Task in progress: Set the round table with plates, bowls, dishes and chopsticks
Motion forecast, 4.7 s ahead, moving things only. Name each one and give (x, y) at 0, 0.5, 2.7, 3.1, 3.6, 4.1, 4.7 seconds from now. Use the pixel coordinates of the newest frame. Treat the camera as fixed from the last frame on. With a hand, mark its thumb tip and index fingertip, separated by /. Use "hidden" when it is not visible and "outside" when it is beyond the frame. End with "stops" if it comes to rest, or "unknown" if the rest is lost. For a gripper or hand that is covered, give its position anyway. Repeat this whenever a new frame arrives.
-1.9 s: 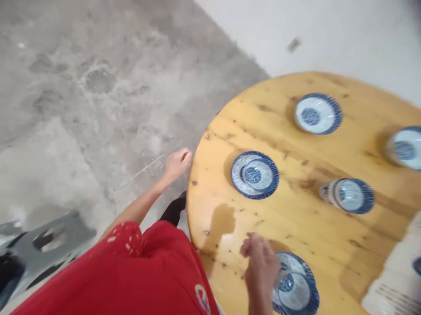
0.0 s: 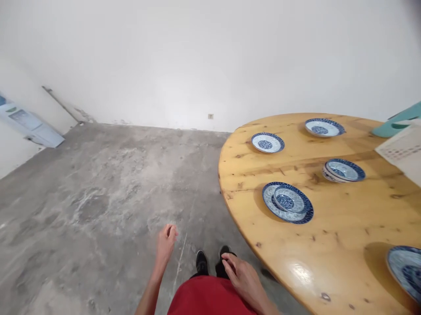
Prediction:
blue-and-white patterned bowl: (344, 170) (344, 170) hidden (350, 171) (358, 163) (291, 136) (273, 134)
left hand: (175, 226)/(176, 233) (212, 191)/(212, 196) (276, 125)/(273, 129) (316, 143)/(313, 146) (344, 152)/(329, 159) (291, 128)/(286, 127) (272, 134)/(272, 131)
right hand: (224, 260)/(219, 258) (218, 204)/(213, 207) unknown

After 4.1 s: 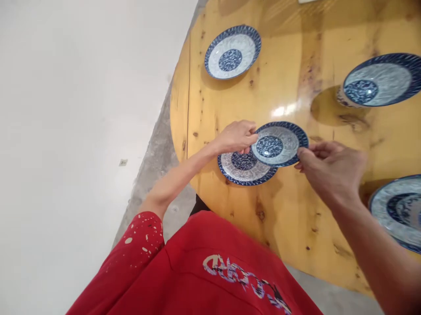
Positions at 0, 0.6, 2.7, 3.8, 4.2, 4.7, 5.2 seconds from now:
blue-and-white patterned bowl: (279, 144) (244, 159) stops
left hand: (263, 137)/(254, 143) (237, 153)/(236, 156) (237, 134)/(235, 136) (180, 175)/(183, 179) (191, 194)/(194, 198) (205, 182)/(206, 185) (214, 167)/(216, 167)
right hand: (292, 157)/(294, 157) (265, 176)/(267, 177) (275, 180)/(272, 186) (231, 220)/(236, 220) (237, 237)/(238, 236) (237, 238)/(238, 234) (247, 243)/(245, 239)

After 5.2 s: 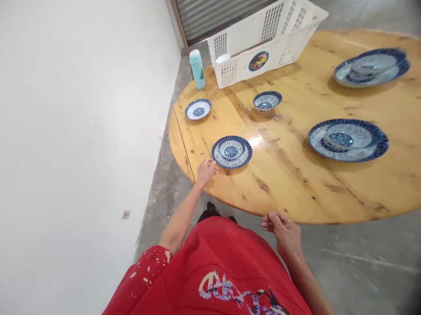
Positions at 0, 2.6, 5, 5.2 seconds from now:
blue-and-white patterned bowl: (267, 101) (242, 103) (200, 108) (201, 107)
left hand: (214, 162)/(215, 163) (212, 118)/(214, 121) (196, 107)/(197, 104) (195, 102)/(195, 102)
right hand: (267, 212)/(267, 216) (241, 112)/(239, 111) (203, 114)/(201, 115) (206, 112)/(204, 114)

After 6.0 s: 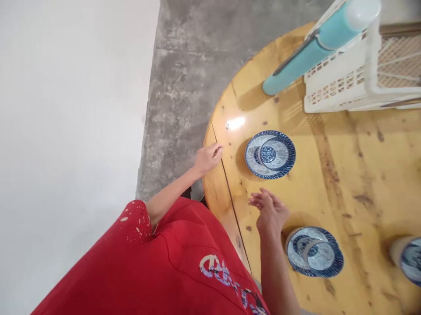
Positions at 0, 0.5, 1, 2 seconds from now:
left hand: (219, 152)/(223, 152) (243, 144)/(246, 143) (214, 163)/(217, 166) (222, 196)/(224, 197)
right hand: (261, 192)/(260, 191) (263, 196)/(260, 194) (241, 209)/(237, 207) (244, 243)/(237, 233)

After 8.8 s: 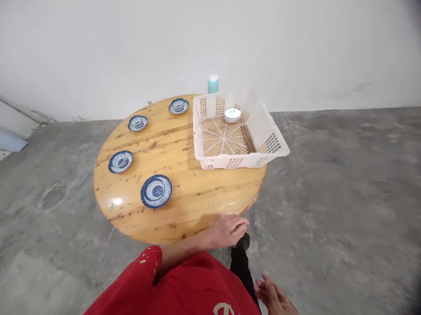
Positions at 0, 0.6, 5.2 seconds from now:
stack of small white dishes: (232, 115) (232, 115) (246, 209)
left hand: (244, 226)/(249, 227) (250, 153)/(250, 152) (243, 221)/(232, 209)
right hand: (263, 276)/(262, 276) (318, 212)/(310, 213) (250, 208)/(247, 203)

